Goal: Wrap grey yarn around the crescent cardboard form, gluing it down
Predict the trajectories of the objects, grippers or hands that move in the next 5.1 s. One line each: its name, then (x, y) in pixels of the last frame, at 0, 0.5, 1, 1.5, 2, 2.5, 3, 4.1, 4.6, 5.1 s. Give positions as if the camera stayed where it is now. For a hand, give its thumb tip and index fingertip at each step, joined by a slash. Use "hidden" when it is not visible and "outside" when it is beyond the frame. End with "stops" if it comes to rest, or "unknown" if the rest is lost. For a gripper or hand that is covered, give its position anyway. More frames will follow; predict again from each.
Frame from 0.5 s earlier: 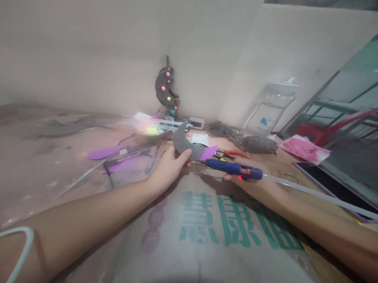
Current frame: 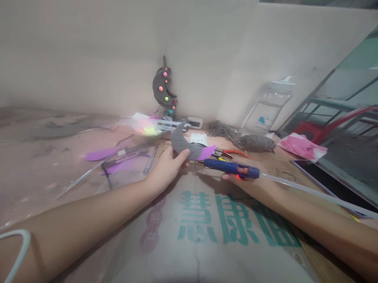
blue hot glue gun: (232, 168) (233, 165) (235, 162) (234, 158) (235, 158) (235, 157) (245, 133) (213, 130) stops
right hand: (222, 172)/(228, 172) (225, 169)/(224, 164) (225, 167)/(226, 159) (224, 164)/(227, 161) unknown

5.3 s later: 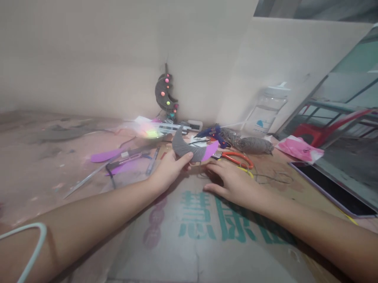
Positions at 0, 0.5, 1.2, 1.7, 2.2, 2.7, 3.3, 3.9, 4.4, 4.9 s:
yarn-wrapped purple crescent form: (187, 150) (188, 152) (192, 153) (190, 149) (190, 150) (190, 151) (194, 156) (197, 161) stops
left hand: (195, 154)/(191, 156) (195, 156)/(190, 160) (194, 158)/(193, 157) (192, 159)/(193, 152) (194, 160)/(195, 154) (195, 168)/(196, 151) (191, 170)/(199, 158) (207, 182)/(199, 166) (205, 180)/(196, 166) (198, 165)/(197, 165)
right hand: (204, 185)/(202, 173) (213, 173)/(209, 174) (205, 187)/(205, 183) (206, 187)/(207, 171) (213, 176)/(211, 179) (211, 176)/(214, 182) (212, 176)/(214, 182) (221, 167)/(221, 172) (219, 168)/(221, 173) (217, 172)/(217, 176)

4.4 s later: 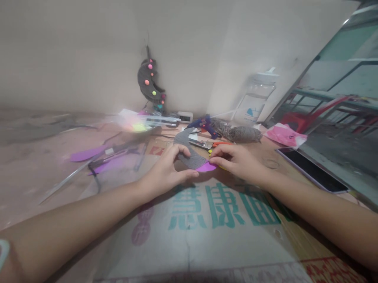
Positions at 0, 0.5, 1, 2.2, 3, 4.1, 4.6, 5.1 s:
left hand: (196, 172)/(186, 158) (187, 157)/(187, 157) (189, 159)/(187, 158) (195, 166)/(192, 155) (191, 167)/(191, 158) (190, 159)/(193, 145) (196, 169)/(197, 149) (194, 166)/(196, 147)
right hand: (209, 159)/(211, 163) (207, 163)/(208, 167) (207, 163)/(207, 166) (209, 166)/(207, 167) (209, 165)/(208, 167) (203, 159)/(200, 161) (200, 163)/(202, 168) (197, 167)/(201, 169)

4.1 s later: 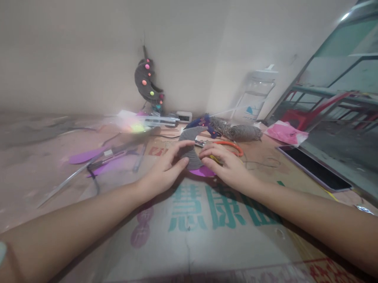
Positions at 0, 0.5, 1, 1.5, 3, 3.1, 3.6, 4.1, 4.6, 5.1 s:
yarn-wrapped purple crescent form: (189, 152) (190, 152) (191, 152) (191, 153) (192, 155) (193, 156) (193, 158) (186, 152) (184, 166) (186, 180)
left hand: (189, 159)/(193, 145) (196, 169)/(197, 149) (193, 166)/(195, 147) (189, 160)/(190, 141) (191, 162)/(191, 143) (192, 164)/(193, 145) (193, 165)/(194, 145) (183, 158)/(186, 145) (182, 170)/(190, 160) (183, 177)/(189, 178)
right hand: (202, 159)/(199, 161) (199, 163)/(201, 168) (197, 167)/(200, 169) (206, 153)/(201, 158) (202, 157)/(204, 166) (201, 160)/(204, 166) (202, 158)/(205, 168) (219, 140)/(216, 141) (186, 139)/(179, 137) unknown

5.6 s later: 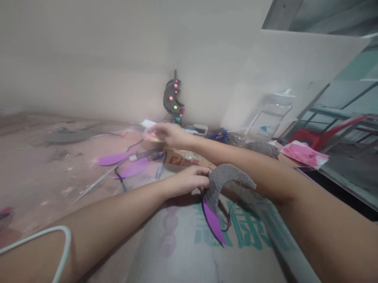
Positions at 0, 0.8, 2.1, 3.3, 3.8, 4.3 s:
yarn-wrapped purple crescent form: (213, 190) (213, 167) (211, 164) (211, 165) (210, 162) (208, 161)
small thread snips: (164, 165) (232, 165) (226, 170) stops
left hand: (208, 187)/(215, 186) (214, 172)/(211, 165) (213, 169)/(210, 176) (213, 171)/(213, 176) (212, 169)/(209, 176) (209, 166)/(207, 173)

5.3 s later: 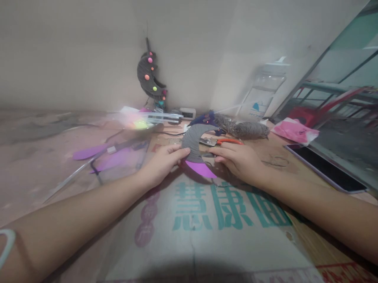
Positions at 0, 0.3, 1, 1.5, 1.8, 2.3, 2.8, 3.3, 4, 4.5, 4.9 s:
yarn-wrapped purple crescent form: (191, 145) (190, 138) (192, 154) (189, 138) (190, 141) stops
small thread snips: (210, 156) (222, 160) (210, 179) (200, 185) (198, 190) (220, 154) (211, 152) stops
left hand: (192, 151)/(191, 158) (194, 151)/(194, 155) (199, 159)/(193, 145) (192, 148)/(189, 158) (197, 152)/(190, 159) (190, 146)/(184, 157) (190, 148)/(184, 156) (192, 149)/(184, 157) (189, 148)/(187, 153) (190, 150)/(182, 158) (190, 150)/(182, 156)
right hand: (216, 156)/(206, 149) (214, 157)/(214, 142) (214, 166)/(214, 169) (204, 173)/(204, 176) (201, 177)/(202, 179) (216, 161)/(209, 153) (215, 156)/(212, 149) stops

